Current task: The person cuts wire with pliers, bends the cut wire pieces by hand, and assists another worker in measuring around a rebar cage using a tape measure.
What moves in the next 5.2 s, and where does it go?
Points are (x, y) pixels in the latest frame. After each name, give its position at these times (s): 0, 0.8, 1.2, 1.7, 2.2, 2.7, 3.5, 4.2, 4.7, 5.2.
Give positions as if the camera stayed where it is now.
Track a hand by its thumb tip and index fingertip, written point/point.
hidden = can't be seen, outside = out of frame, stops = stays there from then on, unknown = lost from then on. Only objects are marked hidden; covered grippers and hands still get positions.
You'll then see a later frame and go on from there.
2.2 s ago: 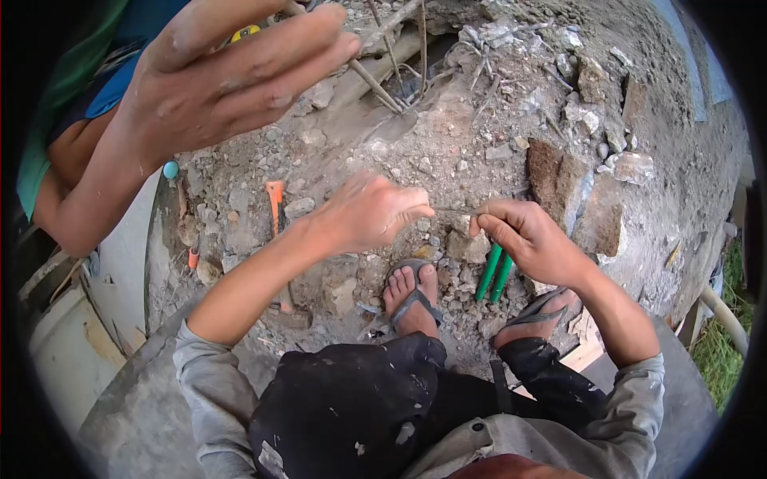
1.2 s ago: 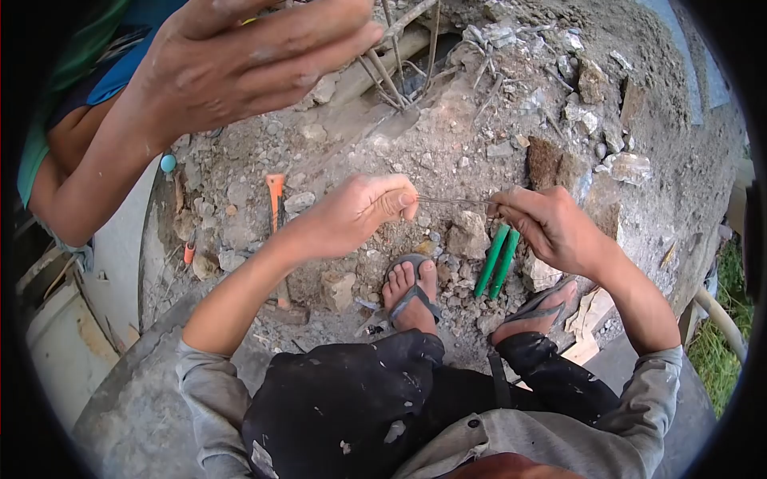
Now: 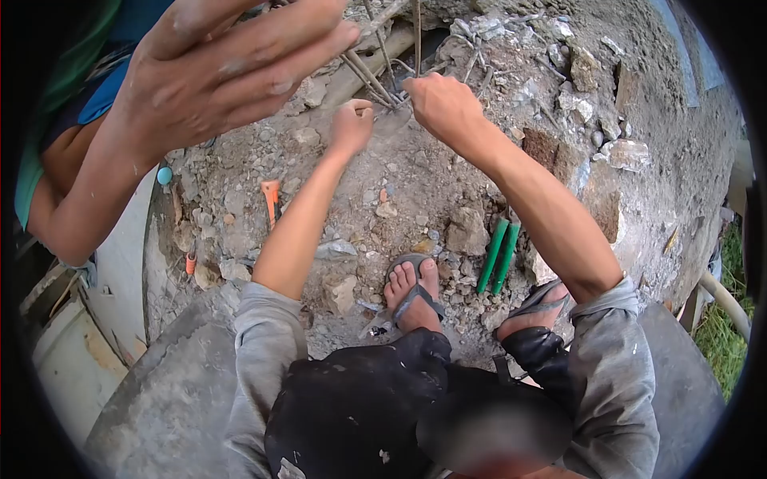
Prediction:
thin metal tie wire: (393, 101) (392, 112) (391, 111) (387, 108) (395, 106) (395, 108) (396, 111) (393, 113) stops
left hand: (371, 111)/(370, 107) (388, 117)/(395, 123) (393, 125)/(385, 116) (391, 121)/(378, 104) (386, 121)/(388, 116) (392, 114)/(390, 115) (394, 117)/(392, 117) (382, 112)/(365, 101) (389, 130)/(375, 111) (404, 133)/(391, 115)
right hand: (420, 92)/(413, 92) (408, 100)/(403, 100) (409, 106)/(410, 106) (409, 99)/(402, 97) (416, 105)/(418, 105) (407, 110)/(410, 109) (408, 104)/(409, 105) (395, 117)/(406, 114) stops

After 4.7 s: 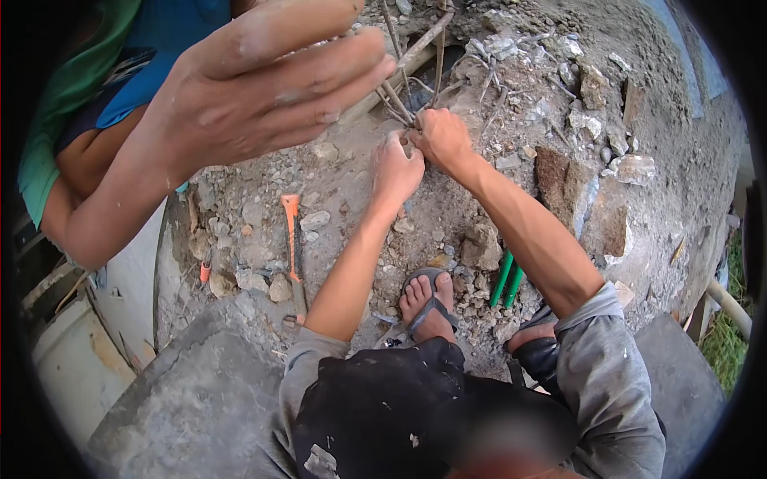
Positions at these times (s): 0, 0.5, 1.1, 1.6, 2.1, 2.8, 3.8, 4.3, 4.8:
green-handled cutting pliers: (508, 273) (508, 273) (508, 273) (508, 273) (508, 273) (508, 273) (508, 273) (508, 273) (524, 259)
left hand: (407, 148)/(393, 129) (421, 151)/(409, 133) (415, 150)/(410, 139) (381, 149)/(374, 135) (421, 144)/(411, 128) (408, 141)/(398, 125) (405, 130)/(399, 129) (397, 130)/(407, 138) (402, 127)/(411, 136)
right hand: (414, 135)/(424, 132) (411, 134)/(425, 130) (412, 131)/(420, 131) (413, 133)/(421, 132) (412, 127)/(421, 128) (417, 130)/(424, 132) (397, 159)/(408, 152) (505, 235)/(512, 229) (510, 273)/(537, 243)

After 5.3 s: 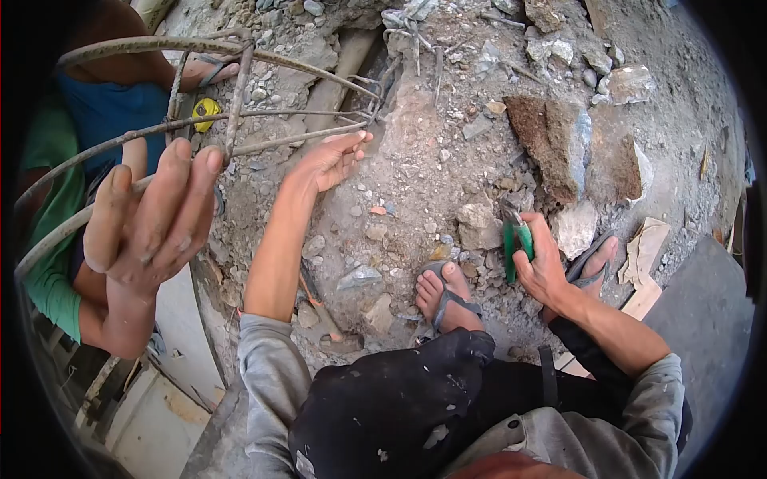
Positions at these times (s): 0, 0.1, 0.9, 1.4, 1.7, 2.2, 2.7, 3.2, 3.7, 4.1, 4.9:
green-handled cutting pliers: (515, 239) (518, 241) (372, 206) (355, 197) (356, 191) (358, 196) (362, 194) (362, 189) (352, 188) stops
left hand: (361, 133)/(369, 138) (364, 134)/(370, 138) (358, 136)/(357, 148) (353, 135)/(350, 147) (354, 135)/(353, 145) (352, 138)/(351, 144) (340, 134)/(347, 147) (334, 203)/(377, 219) (356, 218)/(361, 233) (368, 246)/(331, 231) (359, 227)/(328, 229)
right hand: (524, 245)/(522, 221) (527, 255)/(518, 228) (362, 202)/(360, 183) (348, 185)/(351, 170) (348, 185)/(351, 166) (354, 190)/(355, 178) (350, 178)/(360, 170) (347, 167)/(348, 174) (335, 174)/(341, 183) (331, 172)/(337, 182) (324, 176)/(333, 187)

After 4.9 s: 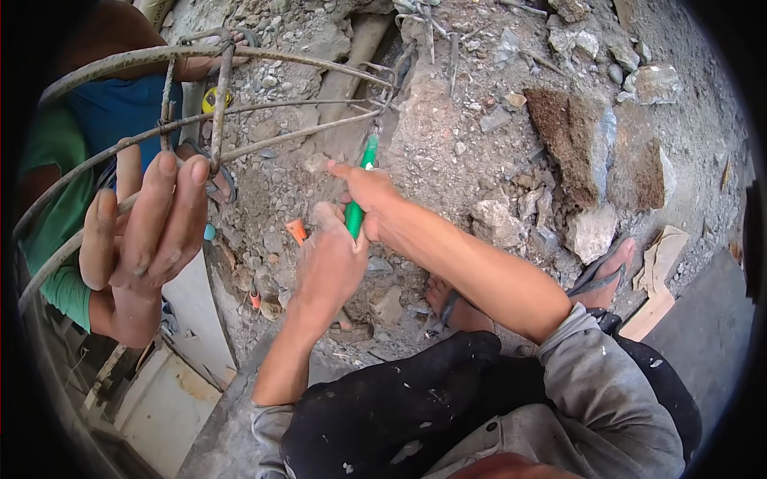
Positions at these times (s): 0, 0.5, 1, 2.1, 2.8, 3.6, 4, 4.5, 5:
left hand: (368, 223)/(335, 223) (354, 220)/(371, 227) (343, 216)/(361, 216) (340, 218)/(321, 222) (323, 205)/(354, 228) (342, 214)/(348, 223) (356, 213)/(346, 221) (359, 220)/(322, 211) (336, 222)/(344, 209)
right hand: (333, 168)/(342, 179) (346, 166)/(343, 178) (353, 166)/(348, 175) (329, 170)/(336, 181) (334, 173)/(341, 191) (332, 192)/(346, 198) (344, 197)/(352, 196) (323, 172)/(331, 185) (322, 171)/(327, 182)

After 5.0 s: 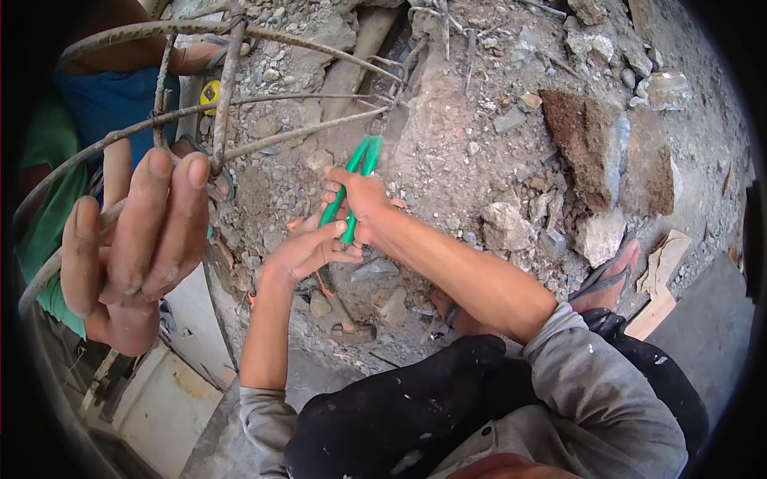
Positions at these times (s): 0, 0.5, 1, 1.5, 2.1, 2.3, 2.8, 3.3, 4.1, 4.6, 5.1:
green-handled cutting pliers: (355, 183) (347, 177) (349, 179) (335, 167) (352, 174) (351, 174) (340, 180) (345, 173) (464, 249) (654, 186) (617, 204)
left hand: (343, 224)/(350, 209) (347, 218)/(350, 214) (346, 221)/(346, 205) (317, 211)/(307, 194) (343, 233)/(349, 217) (348, 231)/(349, 220) (331, 230)/(300, 182) (326, 226)/(305, 179) (392, 120)/(384, 126) (370, 109)/(367, 111) (370, 104)/(369, 108)
right hand: (327, 170)/(332, 181) (323, 169)/(328, 183) (325, 174)/(337, 190) (312, 158)/(315, 172) (325, 160)/(328, 171) (323, 165)/(327, 176) (317, 159)/(321, 171) (315, 165)/(317, 178) (461, 282)/(474, 279) (643, 215)/(655, 225) (605, 243)/(619, 253)

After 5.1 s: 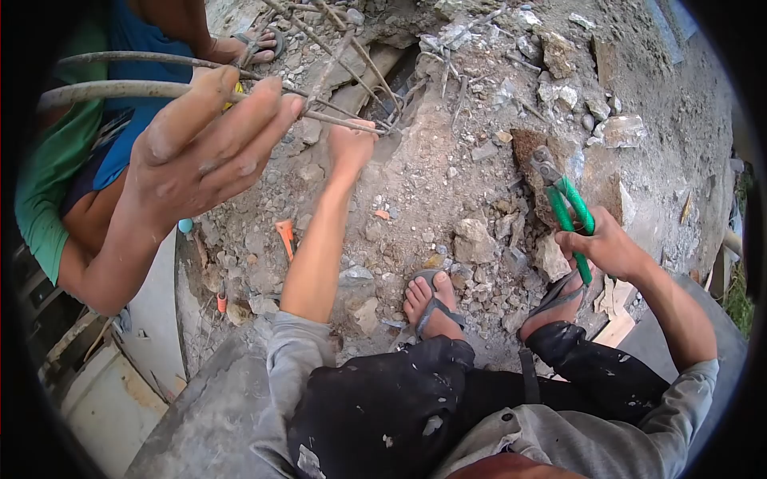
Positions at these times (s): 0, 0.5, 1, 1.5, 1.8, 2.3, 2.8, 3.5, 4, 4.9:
green-handled cutting pliers: (568, 210) (556, 211) (564, 210) (522, 236) (569, 289) (571, 313) (608, 300) (558, 237) (614, 183) (607, 128)
left hand: (371, 126)/(369, 130) (374, 137)/(375, 142) (408, 204)/(402, 203) (505, 184)/(503, 171) (540, 226)/(548, 237) (526, 244)/(557, 243) (484, 224)/(480, 213) (545, 269)/(543, 209) (465, 244)/(473, 211) (416, 238)/(413, 215)
right hand: (559, 240)/(572, 248) (551, 242)/(558, 247) (554, 235)/(561, 236) (527, 233)/(524, 245) (598, 251)/(560, 289) (569, 358)/(553, 304) (638, 337)/(604, 291) (579, 275)/(570, 276) (652, 234)/(643, 216) (569, 127)/(564, 109)

